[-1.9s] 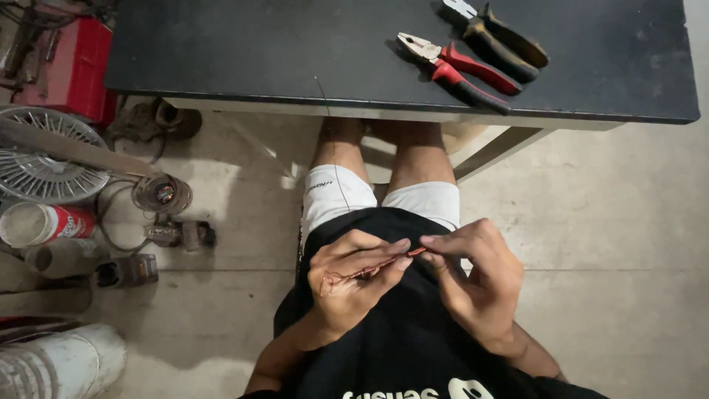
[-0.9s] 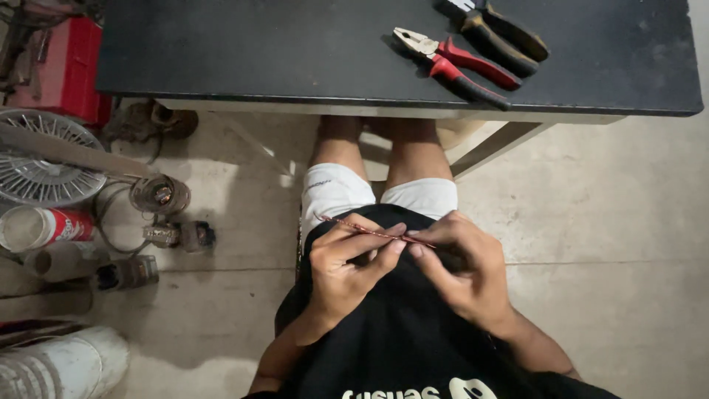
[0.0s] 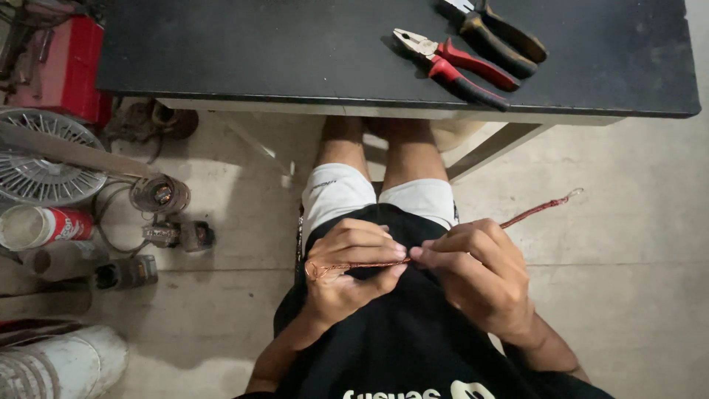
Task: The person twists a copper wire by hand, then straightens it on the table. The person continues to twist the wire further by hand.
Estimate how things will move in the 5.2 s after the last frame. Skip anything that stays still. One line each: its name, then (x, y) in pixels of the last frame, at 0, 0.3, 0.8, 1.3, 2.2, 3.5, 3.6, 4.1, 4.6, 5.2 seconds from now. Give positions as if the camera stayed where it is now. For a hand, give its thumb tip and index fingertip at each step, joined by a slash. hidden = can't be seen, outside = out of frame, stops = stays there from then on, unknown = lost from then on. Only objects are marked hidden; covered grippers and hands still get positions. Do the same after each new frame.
twisted copper wire: (427, 255) (417, 241) (419, 236) (422, 240) (406, 201) (380, 210) (383, 215) (395, 197) (379, 175) (364, 167)
left hand: (406, 256)/(403, 254) (396, 251)/(396, 240) (388, 241)/(397, 237) (406, 247)/(399, 240) (399, 244)/(399, 236) (371, 209)/(371, 207) (371, 205)/(370, 201) (392, 219)/(392, 211) (380, 210)/(379, 207) (382, 212)/(375, 206)
right hand: (426, 254)/(418, 254) (418, 241)/(409, 244) (424, 225)/(416, 238) (425, 230)/(415, 242) (466, 261)/(443, 237) (420, 245)/(426, 203) (429, 278)/(412, 268) (433, 198)/(398, 199) (404, 275)/(398, 254) (397, 272)/(398, 225)

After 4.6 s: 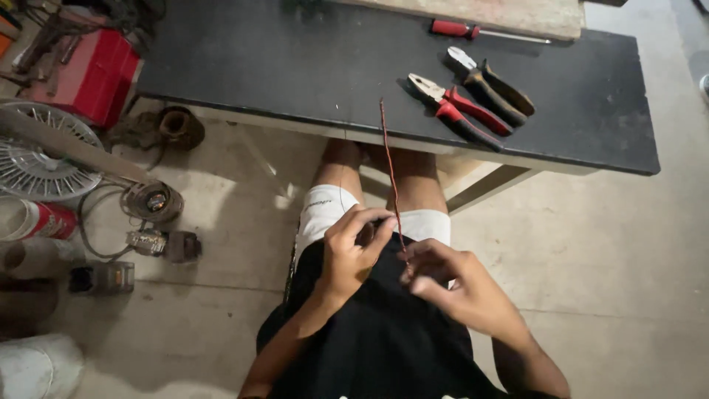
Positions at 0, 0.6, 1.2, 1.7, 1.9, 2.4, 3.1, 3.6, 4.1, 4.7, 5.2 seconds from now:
twisted copper wire: (393, 188) (380, 180) (346, 183) (346, 192) (347, 195) (330, 197) (331, 179) (329, 193) (333, 186) (310, 209) (327, 215)
left hand: (391, 219)/(390, 216) (392, 222)/(387, 215) (386, 223)/(398, 223) (390, 238)/(396, 244) (387, 231)/(392, 233) (383, 233)/(389, 237) (379, 228)/(386, 233) (379, 230)/(384, 235) (380, 236)/(386, 240) (381, 240)/(374, 239) (393, 247)/(395, 241)
right hand: (409, 279)/(402, 263) (401, 278)/(404, 236) (424, 261)/(407, 239) (425, 264)/(409, 280) (421, 261)/(407, 260) (416, 273)/(399, 295) (427, 262)/(409, 272) (420, 263)/(404, 282) (409, 272)/(434, 308) (406, 262)/(405, 250) (422, 255)/(392, 278)

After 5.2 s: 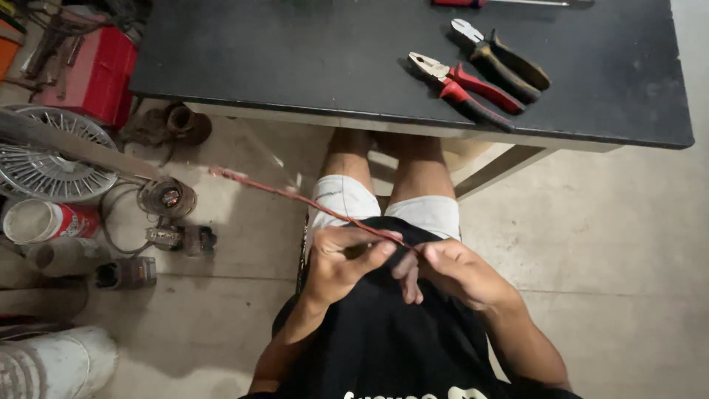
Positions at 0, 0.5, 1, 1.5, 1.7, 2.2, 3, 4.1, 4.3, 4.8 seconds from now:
twisted copper wire: (327, 211) (344, 224) (360, 231) (422, 248) (430, 244) (438, 220) (348, 167) (325, 171) (344, 175) (341, 158)
left hand: (396, 242)/(398, 235) (401, 246)/(393, 242) (396, 259)/(390, 259) (409, 270)/(385, 276) (403, 269)/(368, 278) (390, 263)/(354, 274) (395, 231)/(403, 227) (387, 235)/(398, 232) (390, 243)/(402, 241) (382, 222)/(391, 219)
right hand: (428, 249)/(398, 273) (418, 254)/(395, 214) (414, 258)/(394, 252) (427, 283)/(430, 280) (424, 272)/(434, 281) (428, 257)/(424, 270) (420, 261)/(418, 234) (418, 263)/(398, 264) (417, 270)/(407, 286) (410, 266)/(407, 244)

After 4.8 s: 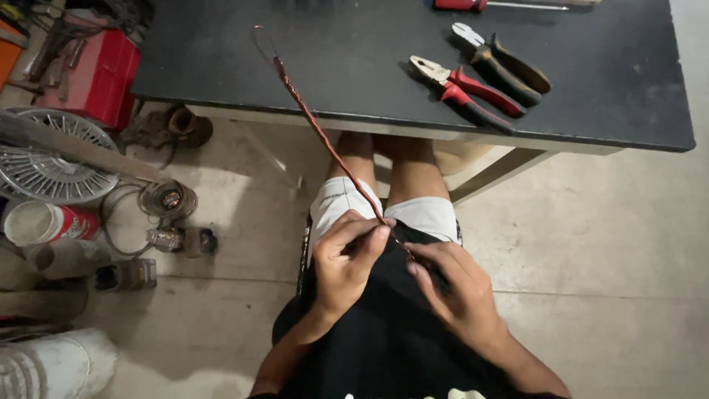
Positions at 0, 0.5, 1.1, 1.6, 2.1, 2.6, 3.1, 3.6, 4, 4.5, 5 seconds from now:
twisted copper wire: (341, 164) (352, 169) (343, 172) (338, 169) (322, 174) (332, 165) (336, 173) (344, 162) (352, 152) (335, 161) (344, 165)
left hand: (382, 228)/(391, 224) (386, 239)/(401, 242) (382, 233)/(393, 231) (373, 225)/(384, 229) (375, 230)/(388, 232) (373, 225)/(383, 225) (378, 232)/(390, 237) (380, 235)/(392, 238) (381, 227)/(392, 227) (376, 227)/(388, 231) (376, 222)/(393, 223)
right hand: (411, 271)/(408, 250) (421, 269)/(404, 274) (401, 276)/(397, 263) (404, 267)/(394, 259) (410, 271)/(398, 299) (410, 270)/(397, 266) (403, 260)/(412, 290) (406, 266)/(438, 304) (409, 265)/(410, 288) (398, 275)/(395, 281) (417, 267)/(403, 262)

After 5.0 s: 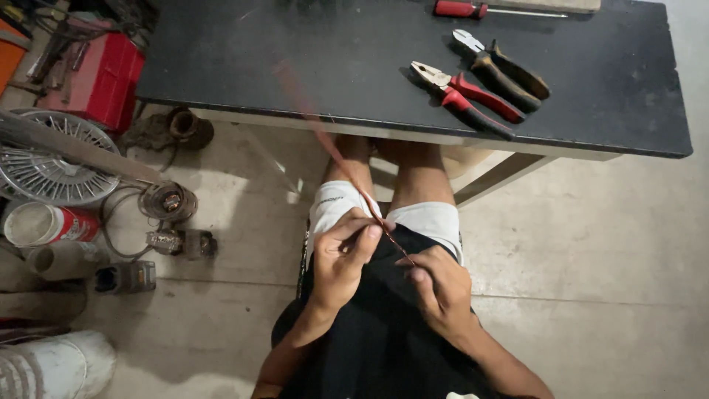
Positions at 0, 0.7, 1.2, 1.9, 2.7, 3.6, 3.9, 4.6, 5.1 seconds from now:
twisted copper wire: (345, 167) (347, 173) (370, 158) (360, 181) (387, 164) (338, 168) (354, 159) (349, 162) (366, 153)
left hand: (376, 225)/(393, 225) (380, 228)/(394, 223) (389, 238)/(404, 240) (388, 230)/(401, 236) (390, 234)/(405, 233) (379, 224)/(393, 223) (385, 230)/(398, 229) stops
right hand: (417, 269)/(403, 265) (426, 272)/(415, 252) (410, 268)/(441, 299) (412, 250)/(420, 285) (407, 258)/(430, 286) (410, 264)/(394, 274) (411, 259)/(442, 298) (407, 256)/(410, 280) (403, 249)/(423, 278)

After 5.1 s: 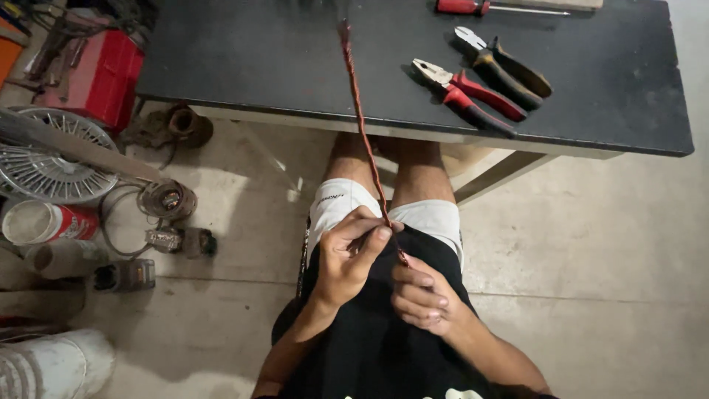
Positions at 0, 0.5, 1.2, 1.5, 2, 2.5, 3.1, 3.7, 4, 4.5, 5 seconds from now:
twisted copper wire: (369, 153) (338, 174) (357, 164) (345, 167) (341, 170) (310, 177) (343, 181) (353, 183) (329, 178) (334, 161) (333, 174)
left hand: (385, 229)/(399, 225) (386, 220)/(397, 226) (390, 239)/(400, 239) (384, 243)/(393, 246) (374, 239)/(383, 243) (374, 244)/(392, 244) (383, 245)/(396, 249) (380, 232)/(394, 234) (372, 225)/(386, 227) (374, 225)/(387, 226) (377, 226)/(392, 228)
right hand: (405, 249)/(424, 278) (415, 251)/(419, 266) (401, 263)/(398, 282) (396, 273)/(397, 279) (390, 274)/(389, 276) (405, 267)/(393, 264) (409, 269)/(433, 312) (411, 258)/(426, 298) (414, 262)/(395, 271) (414, 255)/(407, 278) (407, 253)/(419, 281)

